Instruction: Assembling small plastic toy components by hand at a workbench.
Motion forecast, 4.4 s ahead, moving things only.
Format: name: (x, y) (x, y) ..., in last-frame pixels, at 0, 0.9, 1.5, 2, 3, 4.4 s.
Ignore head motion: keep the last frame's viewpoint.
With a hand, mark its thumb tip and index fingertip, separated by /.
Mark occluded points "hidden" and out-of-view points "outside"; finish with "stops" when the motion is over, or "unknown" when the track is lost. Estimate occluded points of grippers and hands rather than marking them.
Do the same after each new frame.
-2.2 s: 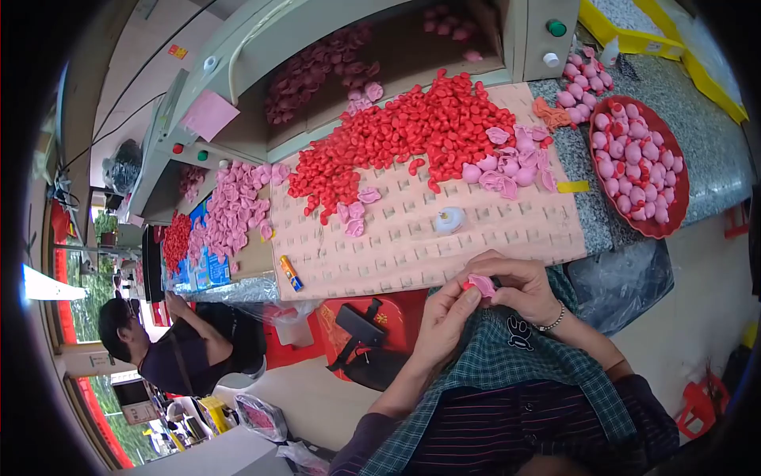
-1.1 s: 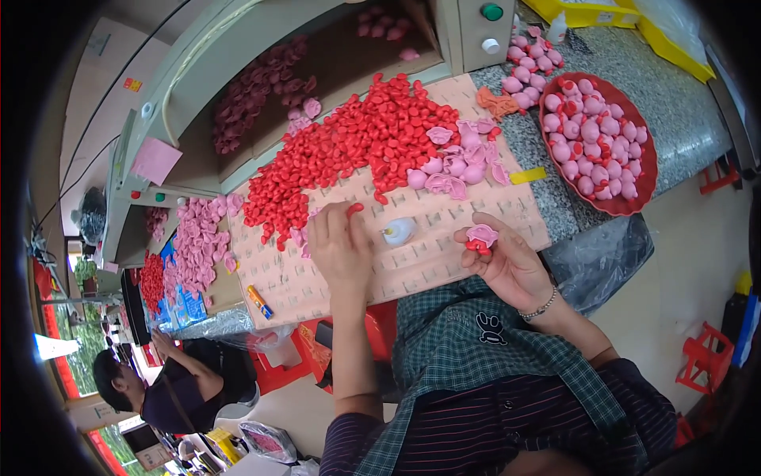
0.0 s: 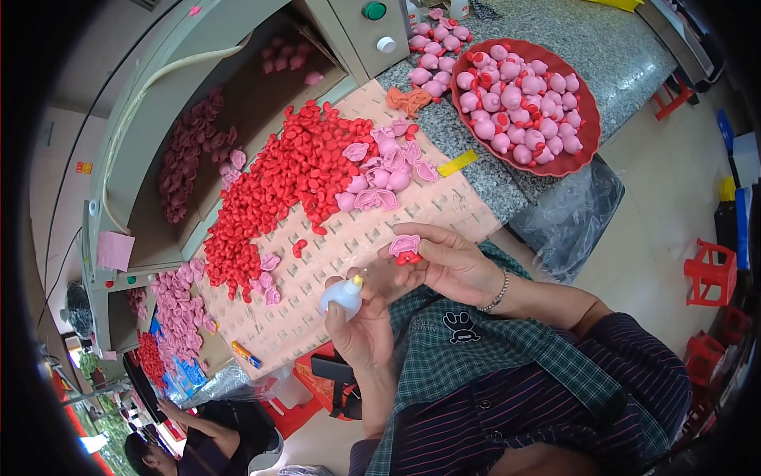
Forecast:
pink toy body shell with red feet: (405, 249) (397, 257) (397, 260) (396, 261) (397, 265) (398, 267)
glue bottle with yellow nozzle: (341, 296) (340, 309) (342, 307) (344, 306) (344, 307) (335, 312)
left hand: (330, 308)/(335, 278) (331, 308)/(328, 289) (337, 303)/(331, 292) (339, 300)/(333, 291) (340, 301)/(334, 296) (331, 303)/(326, 300)
right hand: (425, 243)/(394, 227) (416, 246)/(383, 241) (414, 251)/(381, 245) (414, 252)/(381, 248) (412, 254)/(382, 253) (414, 261)/(386, 255)

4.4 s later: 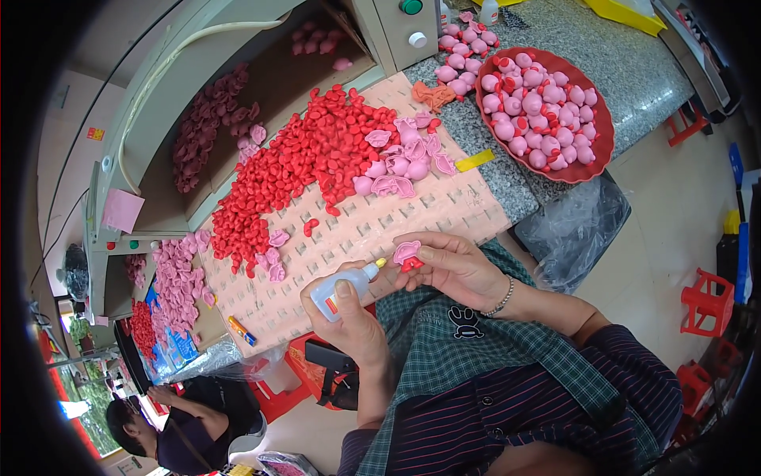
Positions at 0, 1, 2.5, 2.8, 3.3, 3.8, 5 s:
glue bottle with yellow nozzle: (342, 290) (348, 298) (356, 301) (357, 299) (360, 300) (355, 298) (364, 289)
left hand: (339, 282)/(333, 279) (350, 289)/(339, 285) (362, 292)/(341, 290) (362, 290)/(346, 286) (369, 288)/(345, 288) (355, 291)/(341, 288) (368, 281)/(354, 278)
right hand: (425, 249)/(398, 242) (426, 247)/(401, 231) (429, 241)/(406, 219) (429, 242)/(404, 220) stops

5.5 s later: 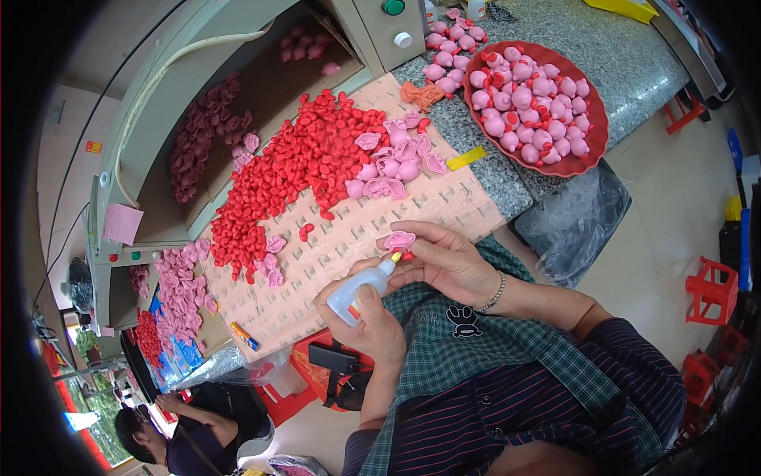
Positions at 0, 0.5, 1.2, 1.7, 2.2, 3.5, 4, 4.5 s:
left hand: (361, 283)/(348, 281) (364, 287)/(349, 284) (368, 291)/(351, 288) stops
right hand: (418, 243)/(392, 226) (419, 239)/(395, 223) (421, 239)/(398, 220) (422, 238)/(400, 219) (422, 236)/(400, 217) stops

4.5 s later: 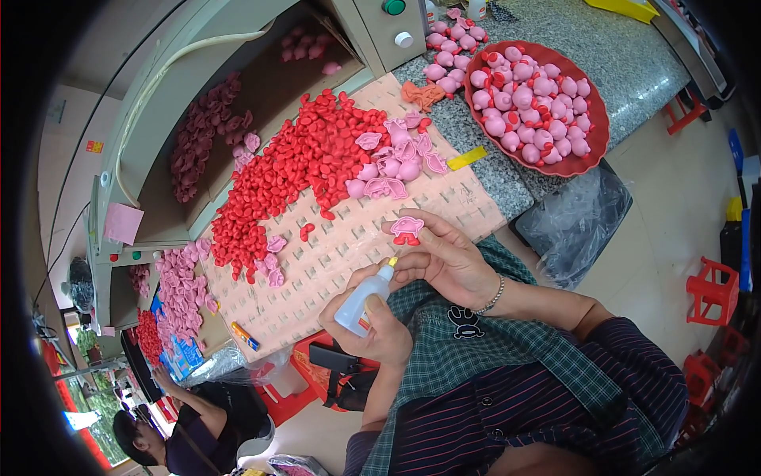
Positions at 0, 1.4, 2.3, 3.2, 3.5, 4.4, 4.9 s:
pink toy body shell with red feet: (407, 230) (423, 236) (416, 247) (404, 264) (399, 274) (387, 288) (389, 293)
glue bottle with yellow nozzle: (364, 301) (355, 238) (358, 231) stops
rounded pink half shell: (276, 277) (276, 277) (284, 281) (329, 277) (331, 277) (370, 296) (376, 294)
left hand: (371, 292)/(350, 291) (375, 239)/(347, 222) (292, 275)/(279, 276) (338, 282)/(315, 270) (341, 285)/(321, 265) (380, 313)/(359, 279) (387, 312)/(373, 278)
right hand: (427, 231)/(403, 212) (442, 226)/(415, 216) (430, 236)/(405, 227) (421, 251)/(394, 247) (414, 259)/(387, 260) (400, 273)/(375, 280) (398, 277)/(377, 291)

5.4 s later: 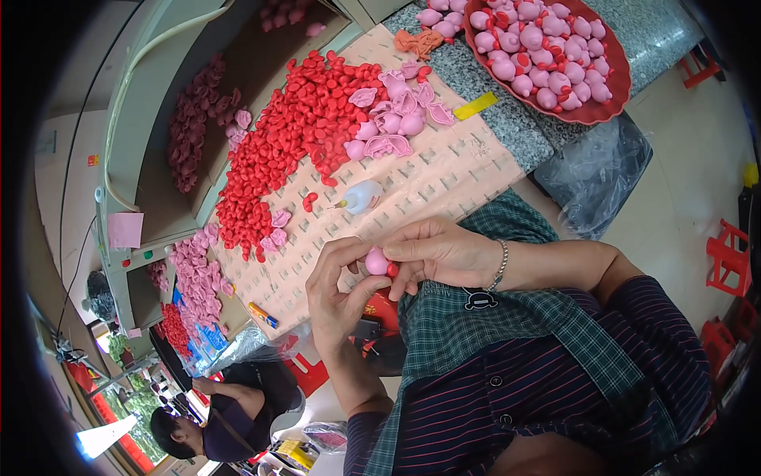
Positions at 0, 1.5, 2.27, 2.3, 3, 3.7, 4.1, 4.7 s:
pink toy body shell with red feet: (390, 267) (388, 257) (385, 261) (385, 260) (383, 251) (375, 261) (387, 273) (393, 254)
left hand: (390, 277)/(368, 248) (391, 273)/(372, 247) (384, 272)/(369, 247) (385, 273)/(369, 248) (393, 251)/(360, 234) (391, 259)/(358, 247) (402, 271)/(369, 259) (403, 271)/(378, 252)
right hand: (394, 245)/(374, 257) (400, 249)/(379, 252) (398, 251)/(373, 249) (397, 252)/(371, 250) (397, 246)/(378, 241) (403, 276)/(381, 236) (404, 269)/(378, 255) (401, 264)/(380, 244)

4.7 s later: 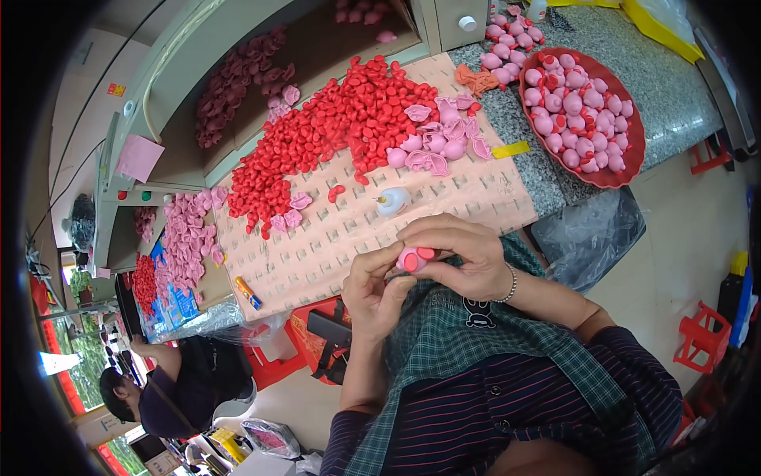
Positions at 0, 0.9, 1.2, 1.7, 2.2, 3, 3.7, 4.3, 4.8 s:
pink toy body shell with red feet: (414, 258) (422, 264) (430, 266) (432, 263) (431, 262) (440, 242) (403, 260) (397, 268) (402, 267)
rounded pink half shell: (405, 255) (414, 259) hidden hidden hidden (430, 241) (414, 257) (401, 260) (404, 259)
left hand: (417, 277)/(397, 254) (429, 272)/(404, 249) (435, 272)/(413, 253) (436, 271)/(416, 253) (435, 266)/(416, 250) (427, 258)/(421, 252) (404, 266)/(395, 260) (385, 275)/(379, 271) (391, 269)/(382, 265)
right hand: (419, 269)/(409, 244) (425, 268)/(415, 249) (431, 269)/(421, 255) (432, 268)/(425, 256) (432, 267)/(424, 251) (440, 264)/(430, 227) (415, 278)/(399, 245) (418, 272)/(408, 256) (426, 265)/(420, 256)

